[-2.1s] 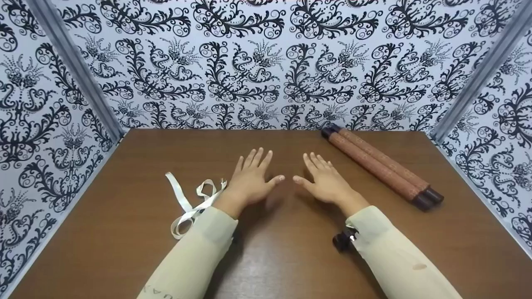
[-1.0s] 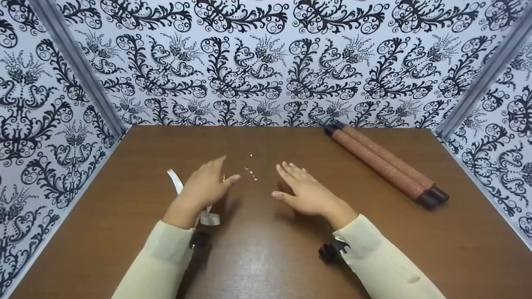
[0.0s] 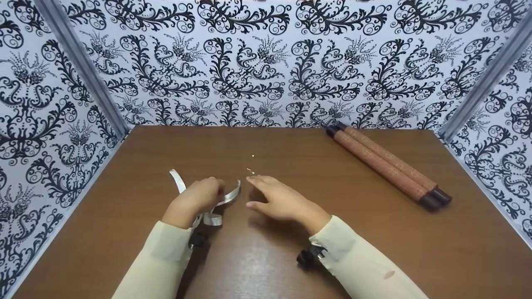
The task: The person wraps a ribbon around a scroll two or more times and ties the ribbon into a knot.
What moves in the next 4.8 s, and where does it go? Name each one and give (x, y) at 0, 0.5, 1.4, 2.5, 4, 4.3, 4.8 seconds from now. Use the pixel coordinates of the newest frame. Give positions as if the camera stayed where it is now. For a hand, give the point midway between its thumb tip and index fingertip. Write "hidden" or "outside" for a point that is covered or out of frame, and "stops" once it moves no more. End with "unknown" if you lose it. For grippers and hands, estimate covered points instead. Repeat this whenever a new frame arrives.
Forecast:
white satin ribbon: (211, 213) (213, 220) (255, 196) (258, 192) (247, 197) stops
left hand: (225, 200) (243, 203) (256, 200) (252, 197) (236, 203) (234, 203) (229, 201)
right hand: (249, 193) (244, 200) (262, 198) (325, 192) (360, 196) (369, 197) (379, 199)

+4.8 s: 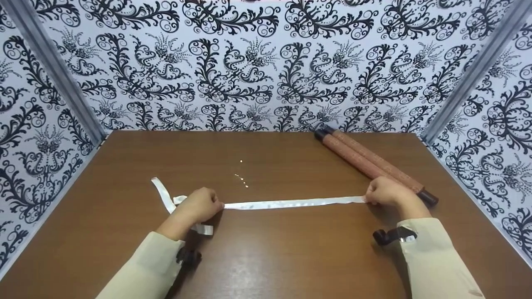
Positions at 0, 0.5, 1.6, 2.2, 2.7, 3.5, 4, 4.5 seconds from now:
red-brown double scroll with dark end caps: (372, 164) (372, 164) (372, 164) (363, 159) (364, 158) (367, 158) stops
right hand: (370, 203) (380, 183) (363, 152) (359, 159) (359, 159) (360, 154) stops

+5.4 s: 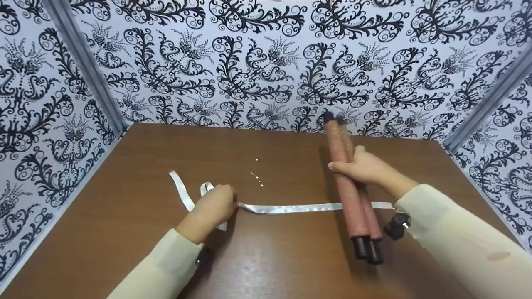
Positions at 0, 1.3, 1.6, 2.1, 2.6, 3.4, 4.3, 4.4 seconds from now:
red-brown double scroll with dark end caps: (349, 179) (311, 204) stops
right hand: (343, 163) (308, 181) (306, 181) (302, 182) (302, 181) (331, 184) (333, 210) (333, 210)

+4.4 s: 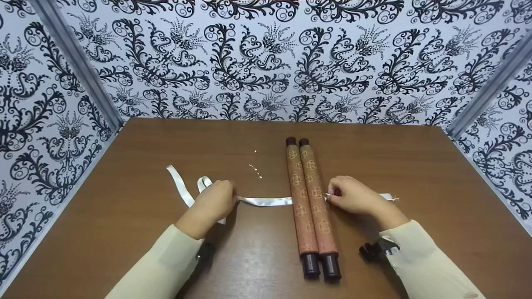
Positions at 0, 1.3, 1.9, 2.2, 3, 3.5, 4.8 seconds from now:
white satin ribbon: (253, 201) (262, 197) (283, 190) (295, 182) (299, 187) (333, 191) (337, 195)
left hand: (238, 201) (249, 197) (280, 185) (302, 169) (316, 172) (314, 177) (298, 187)
right hand: (333, 200) (340, 197) (350, 193) (350, 198) (351, 190) (365, 173) (394, 138)

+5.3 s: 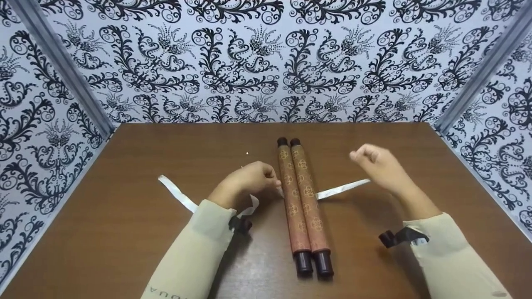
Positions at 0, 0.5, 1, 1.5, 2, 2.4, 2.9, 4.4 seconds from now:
white satin ribbon: (324, 194) (324, 194) (324, 194) (321, 194) (323, 194) (322, 194) (323, 199) (318, 174)
left hand: (278, 188) (275, 190) (277, 191) (284, 179) (287, 169) (272, 162) (295, 154) (319, 185)
right hand: (355, 161) (377, 176) (375, 178) (342, 195) (336, 200) (332, 206) (332, 207) (315, 159)

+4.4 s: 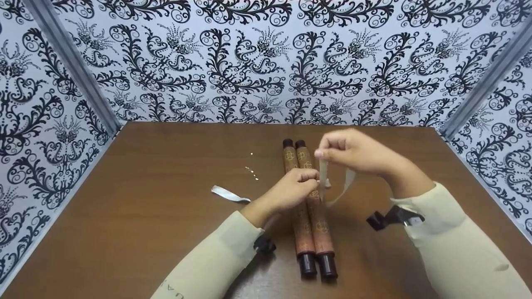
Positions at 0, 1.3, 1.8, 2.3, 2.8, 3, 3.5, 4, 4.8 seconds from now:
white satin ribbon: (323, 176) (312, 168) (313, 170) (310, 167) (308, 169) (307, 169) (308, 169) (310, 166) (311, 164)
left hand: (324, 187) (322, 176) (322, 174) (317, 172) (313, 167) (310, 166) (303, 163) (306, 165) (314, 180)
right hand: (321, 161) (308, 157) (314, 169) (314, 169) (310, 184) (311, 183) (310, 182) (311, 179) (311, 172)

